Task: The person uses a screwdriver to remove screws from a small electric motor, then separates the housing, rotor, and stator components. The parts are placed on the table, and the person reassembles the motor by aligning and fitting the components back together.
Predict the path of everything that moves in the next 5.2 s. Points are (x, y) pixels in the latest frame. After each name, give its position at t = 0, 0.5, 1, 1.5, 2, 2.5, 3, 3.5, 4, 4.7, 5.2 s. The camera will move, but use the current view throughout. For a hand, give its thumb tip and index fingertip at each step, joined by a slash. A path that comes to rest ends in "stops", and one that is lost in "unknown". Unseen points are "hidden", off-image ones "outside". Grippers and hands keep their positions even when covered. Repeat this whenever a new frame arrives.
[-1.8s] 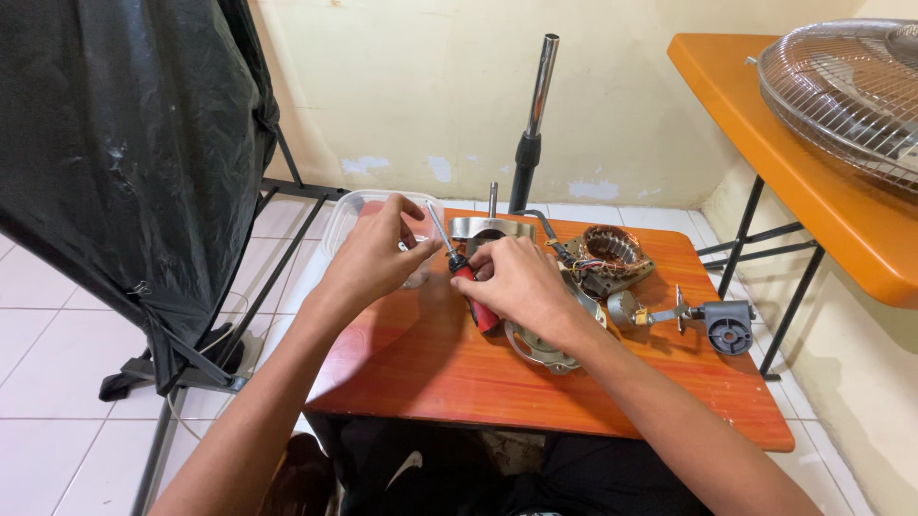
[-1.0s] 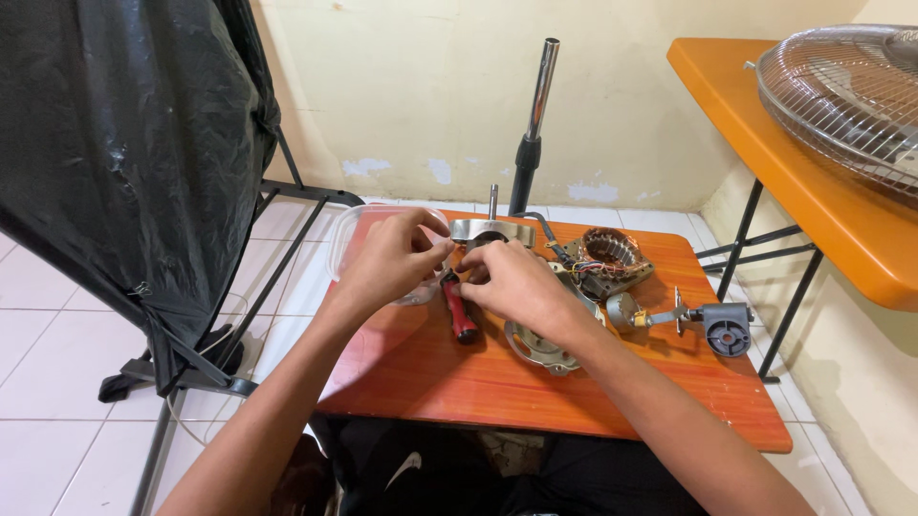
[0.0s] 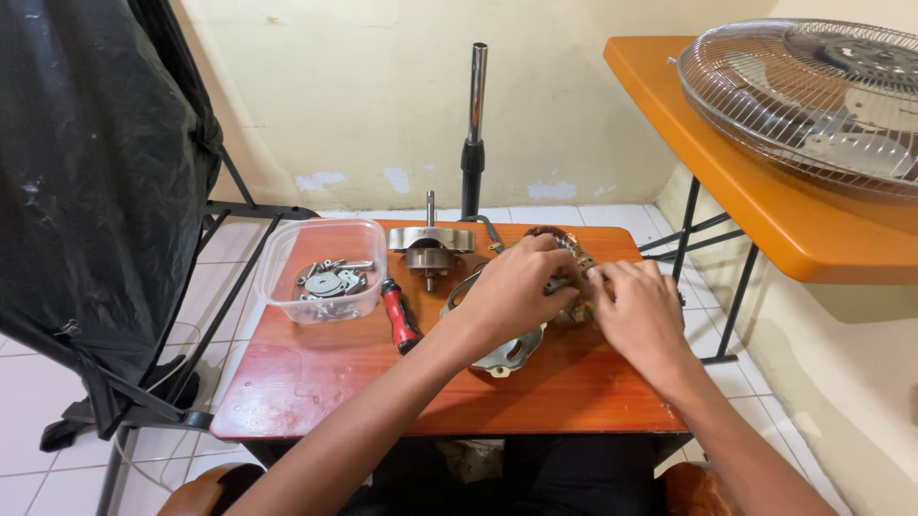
round silver motor end cover: (499, 341) (499, 341) (499, 341) (499, 341) (499, 341) (499, 341) (492, 315) (469, 313) (456, 334) (481, 341) (481, 341)
stator with copper windings: (556, 255) (561, 256) (563, 256) (564, 255) (562, 261) (547, 259) (554, 257) (549, 264) (550, 282) (558, 290) (563, 287)
left hand: (569, 296)/(572, 281) (560, 284)/(549, 259) (563, 271)/(546, 257) (557, 257)/(536, 250) (565, 283)/(545, 263) (506, 230)/(504, 223) (465, 313)/(451, 267) (447, 278)/(453, 260) (449, 293)/(449, 271) (518, 301)/(528, 282) (517, 299)/(530, 277)
right hand: (593, 276)/(599, 277) (586, 281)/(599, 253) (583, 284)/(598, 247) (579, 286)/(598, 239) (662, 249)/(643, 244) (603, 270)/(591, 260) (548, 273)/(571, 226) (532, 295)/(583, 221) (530, 322)/(577, 243) (552, 336)/(558, 245) (552, 318)/(565, 247)

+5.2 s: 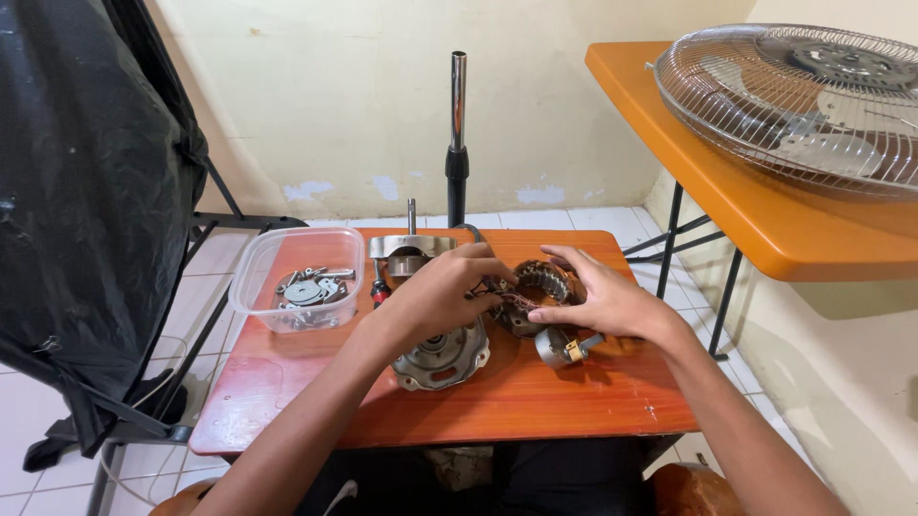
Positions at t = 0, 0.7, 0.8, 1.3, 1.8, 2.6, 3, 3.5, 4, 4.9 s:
round silver motor end cover: (442, 350) (442, 350) (442, 350) (442, 350) (442, 350) (438, 339) (440, 336) (437, 332) (462, 296) (529, 230)
stator with copper windings: (541, 291) (537, 286) (537, 287) (541, 287) (533, 299) (518, 302) (517, 305) (535, 308) stops
left hand: (496, 303)/(510, 281) (478, 289)/(488, 275) (477, 287)/(492, 274) (510, 272)/(513, 244) (500, 254)/(511, 240) (429, 290)/(465, 276) (442, 286)/(467, 272) (445, 277)/(458, 270) (449, 265)/(452, 263) (514, 249)/(505, 190)
right hand: (532, 322)/(547, 251) (519, 323)/(559, 252) (514, 331)/(561, 251) (515, 334)/(557, 253) (535, 272)/(551, 258) (506, 259)/(499, 259) (477, 256)/(474, 261) (517, 229)/(503, 221) (510, 349)/(479, 267) (556, 229)/(573, 186)

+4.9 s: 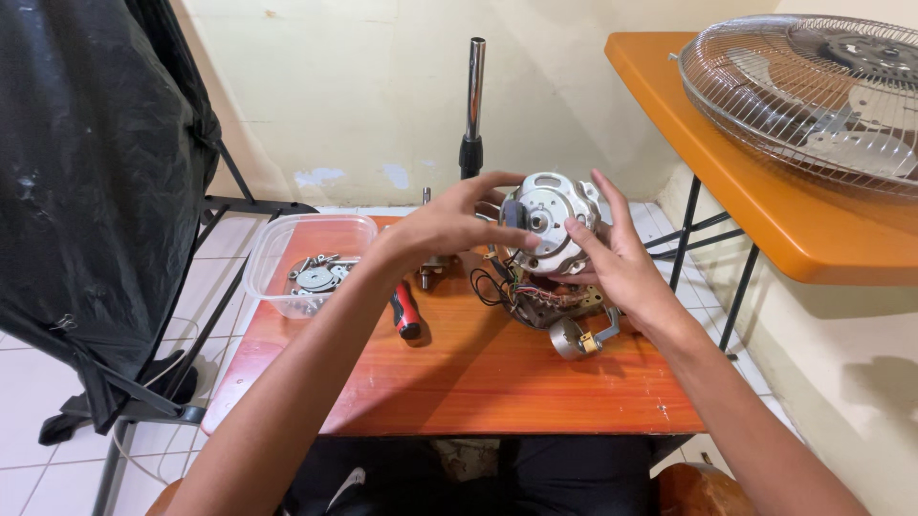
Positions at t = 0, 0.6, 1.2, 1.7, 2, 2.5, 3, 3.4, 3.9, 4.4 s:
round silver motor end cover: (552, 224) (562, 274) (560, 276) (559, 276) (562, 273) (549, 241) (558, 247) (566, 248) (558, 276) (560, 278)
left hand: (531, 243)/(522, 183) (569, 253)/(557, 232) (562, 244)/(553, 235) (565, 255)/(559, 233) (550, 314)/(557, 230) (568, 229)/(518, 200) (562, 217)/(557, 209) (567, 214)/(565, 207) (580, 245)/(573, 234) (581, 247)/(566, 235)
right hand: (573, 224)/(591, 180) (597, 259)/(608, 262) (594, 269)/(584, 249) (593, 266)/(589, 246) (603, 258)/(595, 242) (579, 275)/(591, 224) (587, 264)/(604, 223) (596, 262)/(610, 227) (609, 262)/(604, 255) (625, 259)/(612, 248)

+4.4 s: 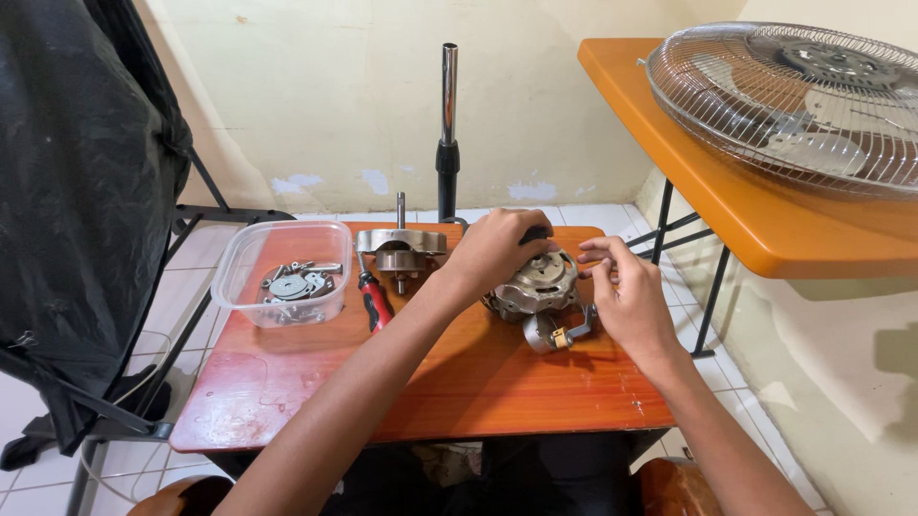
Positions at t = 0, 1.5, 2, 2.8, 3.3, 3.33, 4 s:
round silver motor end cover: (538, 278) (529, 270) (521, 260) (515, 254) (513, 251) stops
stator with copper windings: (519, 307) (527, 296) (519, 284) (516, 278) (514, 275) stops
black pivot bracket with linked small motor: (585, 322) (604, 308) (591, 341) (581, 343) (581, 343) (581, 343) (571, 345)
left hand: (556, 247)/(543, 236) (501, 318)/(533, 257) (500, 305)/(515, 239) (497, 302)/(502, 236) (490, 309)/(504, 231) (488, 309)/(501, 234) (501, 326)/(479, 291)
right hand: (599, 258)/(586, 248) (578, 324)/(588, 287) (555, 352)/(561, 290) (537, 321)/(537, 233) (530, 300)/(513, 231) (530, 300)/(514, 231) (534, 301)/(522, 233)

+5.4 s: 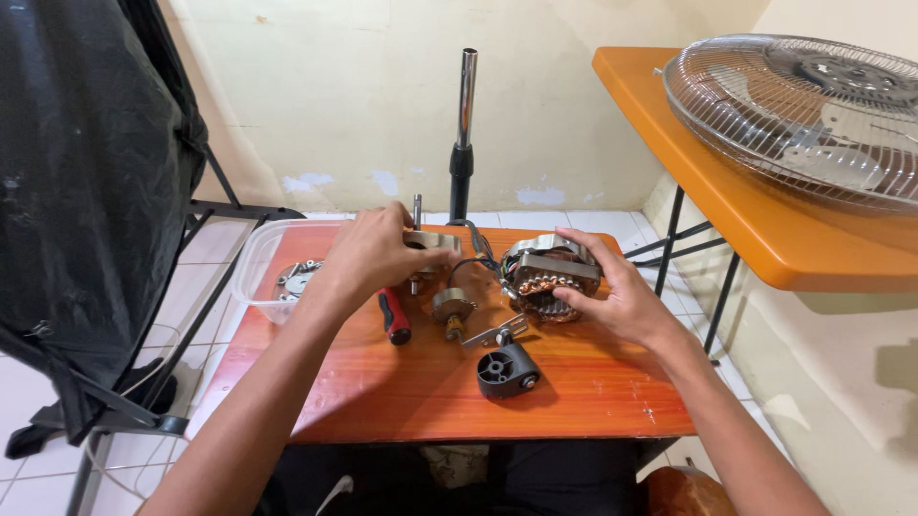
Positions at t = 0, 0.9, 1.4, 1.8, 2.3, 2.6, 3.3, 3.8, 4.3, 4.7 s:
round silver motor end cover: (548, 252) (564, 248) (553, 306) (557, 306) (558, 293) (559, 293) (557, 289) hidden hidden hidden
stator with copper windings: (554, 282) (561, 278) (561, 280) (569, 275) (578, 268) (579, 268) (574, 266) (559, 270) (550, 290) (552, 283)
silver motor housing with rotor and shaft: (426, 245) (441, 255) (442, 247) (445, 245) (441, 246) (439, 244) (447, 221) (529, 209) (554, 232) (539, 228)
left hand: (448, 259)/(399, 226) (468, 278)/(420, 213) (467, 271)/(416, 202) (472, 269)/(420, 203) (471, 265)/(416, 198) (465, 262)/(412, 200) (471, 232)/(419, 189) (549, 246)/(499, 149) (577, 273)/(530, 169) (565, 261)/(509, 171)
right hand: (551, 297)/(557, 232) (570, 262)/(582, 235) (583, 247)/(558, 264) (599, 246)/(578, 247) (567, 275)/(575, 244) (561, 277)/(581, 245) (561, 313)/(584, 242) (539, 320)/(584, 210) (528, 325)/(565, 231) (525, 321)/(569, 233)

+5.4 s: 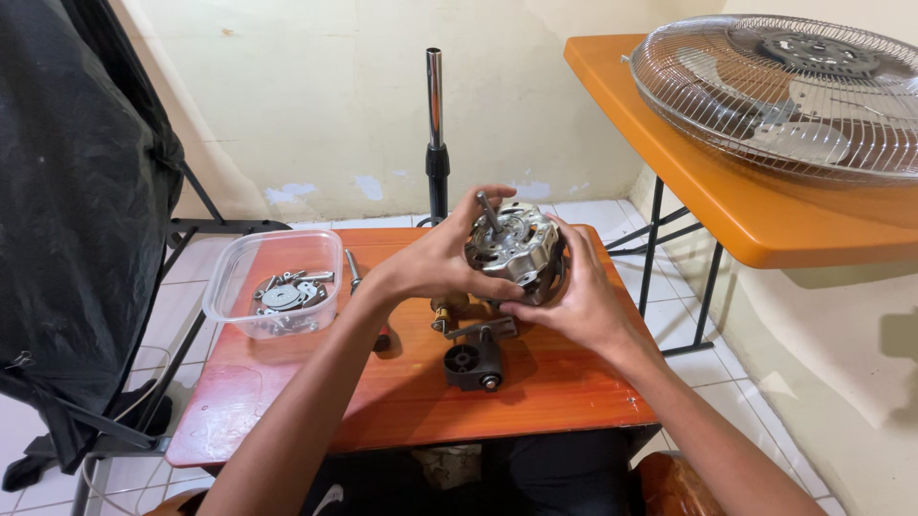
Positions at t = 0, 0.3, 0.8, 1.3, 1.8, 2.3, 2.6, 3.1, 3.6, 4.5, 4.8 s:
stator with copper windings: (541, 281) (533, 284) (535, 282) (535, 282) (535, 283) (538, 281) (534, 283) (534, 271) (523, 274) (517, 265) (517, 272)
left hand: (510, 296)/(510, 189) (527, 281)/(504, 196) (518, 262)/(548, 242) (523, 261)/(472, 226) (540, 258)/(493, 210) (540, 257)/(499, 200) (516, 227)/(486, 208) (531, 217)/(499, 201) (504, 198)/(509, 208) (488, 190)/(496, 213) (490, 197)/(494, 218)
right hand: (502, 310)/(548, 211) (499, 316)/(549, 215) (492, 319)/(559, 212) (496, 320)/(551, 213) (495, 313)/(555, 207) (504, 312)/(553, 203) (501, 309)/(558, 202) (505, 300)/(547, 214) (511, 302)/(545, 212) (505, 307)/(521, 232) (515, 314)/(520, 238)

